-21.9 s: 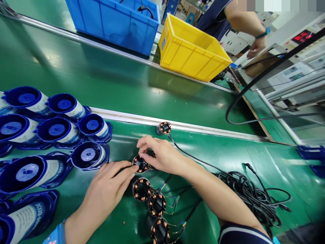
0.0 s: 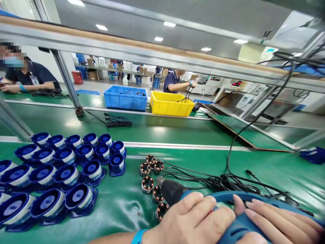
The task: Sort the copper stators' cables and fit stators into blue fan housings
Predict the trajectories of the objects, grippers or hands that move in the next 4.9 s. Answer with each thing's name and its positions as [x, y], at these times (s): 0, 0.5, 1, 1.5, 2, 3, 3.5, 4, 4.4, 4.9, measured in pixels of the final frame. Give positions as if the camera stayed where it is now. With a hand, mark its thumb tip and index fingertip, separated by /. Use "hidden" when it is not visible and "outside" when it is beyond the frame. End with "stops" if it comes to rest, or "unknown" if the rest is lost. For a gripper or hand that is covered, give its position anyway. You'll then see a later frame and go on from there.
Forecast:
copper-wound stator: [158, 193] [158, 193] [158, 193] [160, 191] [162, 199] stops
copper-wound stator: [162, 211] [162, 211] [162, 211] [166, 209] [169, 219] stops
blue heat gun: [231, 213] [201, 104] [182, 36] hidden hidden hidden hidden hidden hidden hidden
left hand: [234, 232]/[238, 228] [153, 194]/[153, 193] unknown

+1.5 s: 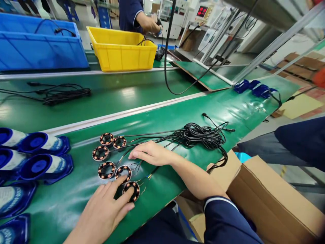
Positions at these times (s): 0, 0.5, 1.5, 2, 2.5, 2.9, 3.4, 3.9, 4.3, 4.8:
copper-wound stator: [119, 142] [119, 142] [119, 142] [119, 142] [119, 142] [121, 143] [118, 147] [116, 147] stops
copper-wound stator: [101, 153] [101, 153] [102, 153] [104, 161] hidden hidden hidden hidden [101, 160] [101, 160]
copper-wound stator: [107, 171] [108, 169] [103, 180] stops
copper-wound stator: [123, 174] [126, 183] stops
copper-wound stator: [131, 191] [135, 200] stops
left hand: [130, 201]/[132, 189] [118, 185]/[119, 177] [101, 167]/[105, 158] [97, 168]/[111, 169] [115, 153]/[119, 148] [117, 148]/[123, 148] [109, 150]/[123, 155] [111, 151]/[123, 153] [107, 144]/[110, 139] [109, 143]/[114, 139]
right hand: [134, 154]/[131, 160] [129, 149]/[124, 152] [130, 149]/[124, 148] [117, 154]/[118, 159] [134, 132]/[130, 133] [129, 147]/[126, 150] [128, 140]/[128, 146] [128, 137]/[126, 142] [128, 125]/[125, 126] [121, 130]/[120, 133]

